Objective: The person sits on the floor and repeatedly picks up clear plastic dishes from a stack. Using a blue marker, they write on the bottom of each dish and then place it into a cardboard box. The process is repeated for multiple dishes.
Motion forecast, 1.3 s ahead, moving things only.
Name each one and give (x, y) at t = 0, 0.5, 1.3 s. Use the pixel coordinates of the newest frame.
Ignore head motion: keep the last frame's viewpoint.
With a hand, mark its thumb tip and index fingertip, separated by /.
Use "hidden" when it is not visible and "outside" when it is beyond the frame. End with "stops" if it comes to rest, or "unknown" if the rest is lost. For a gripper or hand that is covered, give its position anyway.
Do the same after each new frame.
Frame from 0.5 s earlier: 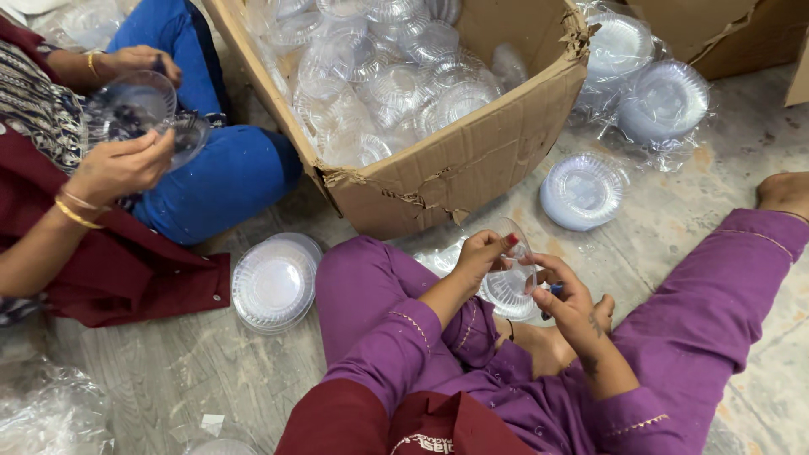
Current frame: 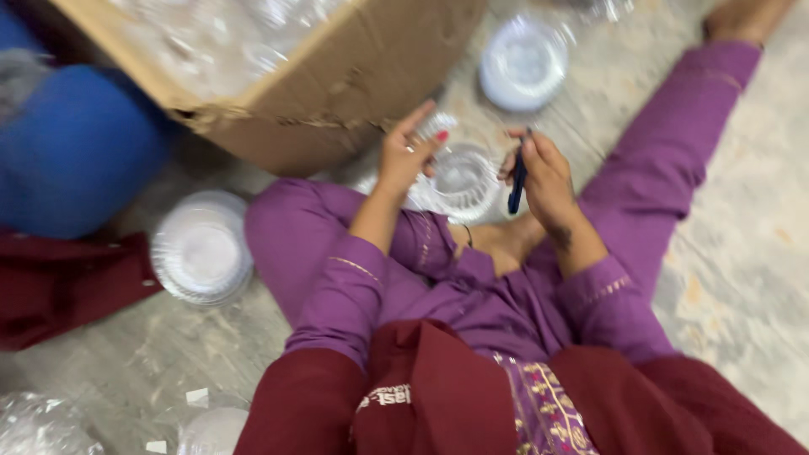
clear plastic dish: (445, 162) (448, 208) (442, 226)
blue marker: (517, 179) (527, 179) (514, 217)
left hand: (441, 141)/(430, 109) (456, 182)/(470, 154) (458, 191)/(476, 162)
right hand: (529, 143)/(510, 136) (523, 178)/(515, 182) (499, 259)/(520, 230)

